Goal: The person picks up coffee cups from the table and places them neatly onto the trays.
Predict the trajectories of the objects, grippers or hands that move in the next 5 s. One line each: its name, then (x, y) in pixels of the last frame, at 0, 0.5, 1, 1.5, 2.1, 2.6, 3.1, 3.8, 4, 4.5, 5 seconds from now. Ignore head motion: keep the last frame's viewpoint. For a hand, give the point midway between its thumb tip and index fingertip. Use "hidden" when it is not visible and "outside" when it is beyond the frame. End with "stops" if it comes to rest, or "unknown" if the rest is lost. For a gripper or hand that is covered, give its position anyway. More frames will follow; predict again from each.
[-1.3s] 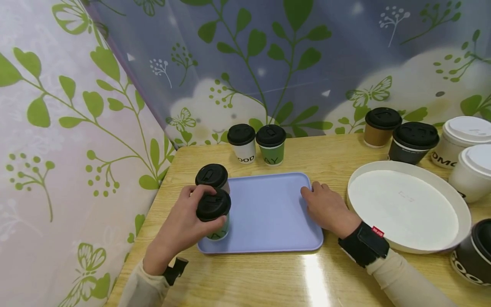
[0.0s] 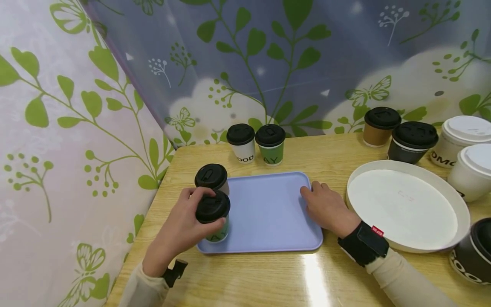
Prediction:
left hand: (222, 204) (222, 205) (220, 204) (220, 205) (220, 203) (213, 195) (229, 164) (247, 134) (249, 131) (249, 130) (251, 134)

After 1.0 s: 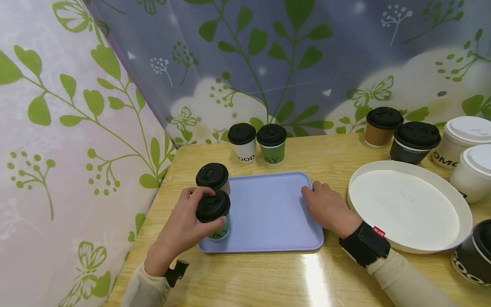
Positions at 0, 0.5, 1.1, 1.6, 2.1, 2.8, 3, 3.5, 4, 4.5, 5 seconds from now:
left hand: (221, 204) (221, 204) (222, 203) (214, 195) (230, 163) (248, 133) (250, 131) (251, 130) (252, 134) stops

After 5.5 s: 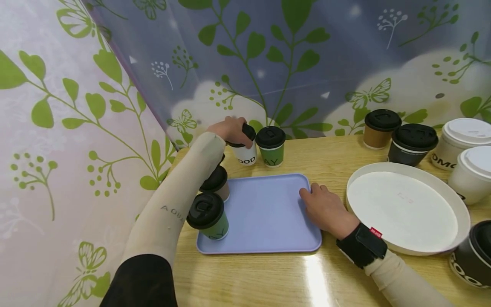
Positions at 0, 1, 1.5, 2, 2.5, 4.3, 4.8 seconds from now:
white paper cup with black lid: (245, 145) (244, 153) (246, 158) (251, 163) (256, 167) (254, 173) (256, 171)
left hand: (249, 135) (249, 145) (251, 151) (257, 154) (263, 158) (261, 164) (263, 163)

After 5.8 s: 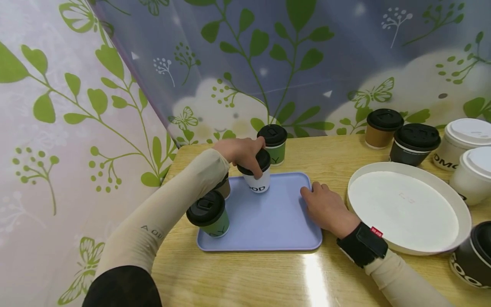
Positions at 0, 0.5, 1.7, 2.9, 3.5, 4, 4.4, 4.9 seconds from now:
left hand: (264, 162) (263, 164) (265, 165) (275, 133) (278, 136) (278, 135) (278, 136) (285, 134)

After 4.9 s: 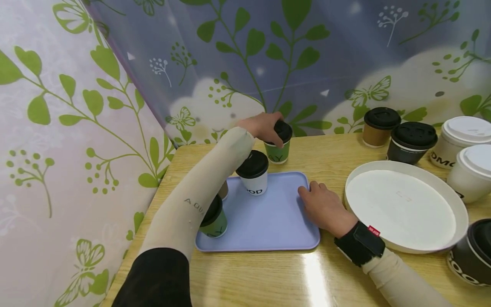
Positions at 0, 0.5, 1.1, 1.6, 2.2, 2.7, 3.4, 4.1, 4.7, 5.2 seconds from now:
green paper cup with black lid: (278, 142) (284, 140) (293, 147) (291, 151) (282, 167) (267, 181) (258, 201) (253, 211) stops
left hand: (283, 134) (288, 131) (297, 140) (295, 142) (287, 159) (270, 173) (264, 193) (259, 202) stops

